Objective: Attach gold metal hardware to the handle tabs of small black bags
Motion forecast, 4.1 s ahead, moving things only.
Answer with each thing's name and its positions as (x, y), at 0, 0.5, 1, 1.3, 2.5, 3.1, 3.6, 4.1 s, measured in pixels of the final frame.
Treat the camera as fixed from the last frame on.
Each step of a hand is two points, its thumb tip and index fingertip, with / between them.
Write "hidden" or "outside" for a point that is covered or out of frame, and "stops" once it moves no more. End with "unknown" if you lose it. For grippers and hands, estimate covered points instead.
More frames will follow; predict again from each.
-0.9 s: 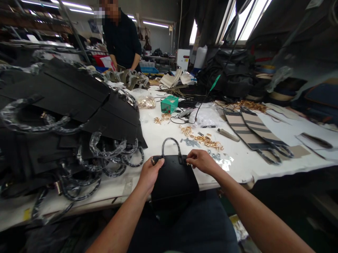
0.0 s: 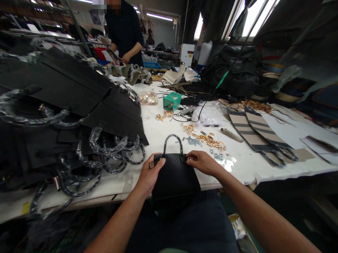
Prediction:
small black bag panel with handle: (175, 176) (175, 175) (174, 175) (174, 175) (175, 176) (176, 176) (179, 173) (182, 171)
right hand: (189, 162)/(186, 160) (189, 163)/(187, 160) (187, 162)/(186, 161) (187, 160)/(185, 159) (190, 167)/(187, 160) (188, 167)/(186, 158) (189, 168)/(188, 157) (193, 163)/(192, 155)

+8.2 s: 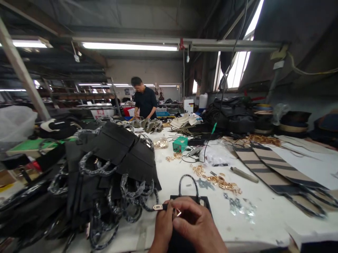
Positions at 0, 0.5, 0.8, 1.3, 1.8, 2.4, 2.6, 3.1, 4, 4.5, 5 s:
small black bag panel with handle: (189, 221) (190, 229) (191, 231) (190, 227) stops
small gold metal fitting: (178, 213) (180, 201) (180, 202) (179, 204) (177, 206) (179, 204) stops
left hand: (175, 201)/(177, 205) (175, 204)/(176, 199) (178, 205)/(178, 202) (178, 206)/(179, 200) (180, 207)/(181, 206) (180, 207)/(179, 205) (179, 206)/(179, 205) (177, 204)/(177, 203) (180, 206)/(180, 204) stops
right hand: (175, 221)/(172, 209) (183, 201)/(181, 196) (182, 205)/(180, 201) (181, 206)/(182, 206) (180, 207)/(184, 209) (183, 203)/(181, 206) (183, 206)/(181, 204) (183, 206)/(182, 207) (185, 203)/(182, 202) (183, 204)/(182, 205) (184, 204)/(183, 205)

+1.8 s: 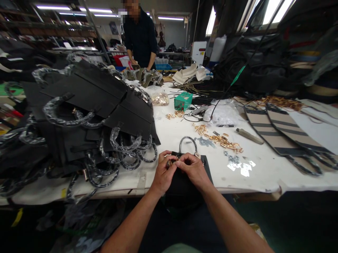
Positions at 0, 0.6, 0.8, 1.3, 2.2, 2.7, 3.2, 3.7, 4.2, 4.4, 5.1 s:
small gold metal fitting: (174, 162) (176, 160) (176, 159) (177, 159) (178, 158) (177, 160) (177, 158) (178, 159) (183, 155) (201, 150) (196, 158)
left hand: (176, 162)/(178, 161) (176, 162)/(176, 160) (175, 161)/(175, 160) (174, 159)/(174, 158) (176, 161)/(177, 159) (177, 163)/(178, 159) (176, 162)/(177, 159) (177, 162)/(177, 160) (176, 160)/(175, 157) (175, 157)/(171, 156) (178, 152)/(184, 153)
right hand: (177, 163)/(181, 165) (181, 160)/(178, 162) (180, 162)/(178, 160) (180, 162)/(179, 162) (182, 160)/(179, 158) (180, 160)/(179, 160) (181, 161)/(180, 161) (182, 162)/(181, 164) (190, 156)/(185, 153) (203, 152)/(199, 150) (199, 160)/(194, 157)

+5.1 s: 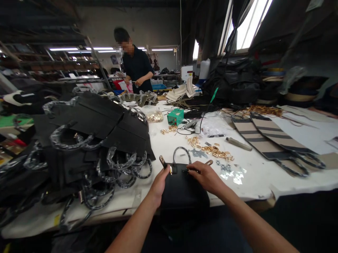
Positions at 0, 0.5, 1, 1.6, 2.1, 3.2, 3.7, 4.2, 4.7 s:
right hand: (190, 171)/(186, 169) (186, 169)/(182, 168) (184, 172)/(178, 170) (185, 173)/(177, 170) (187, 173)/(182, 172) (183, 175)/(182, 173) (184, 175)/(183, 173) (182, 175)/(181, 174) (182, 174)/(180, 174)

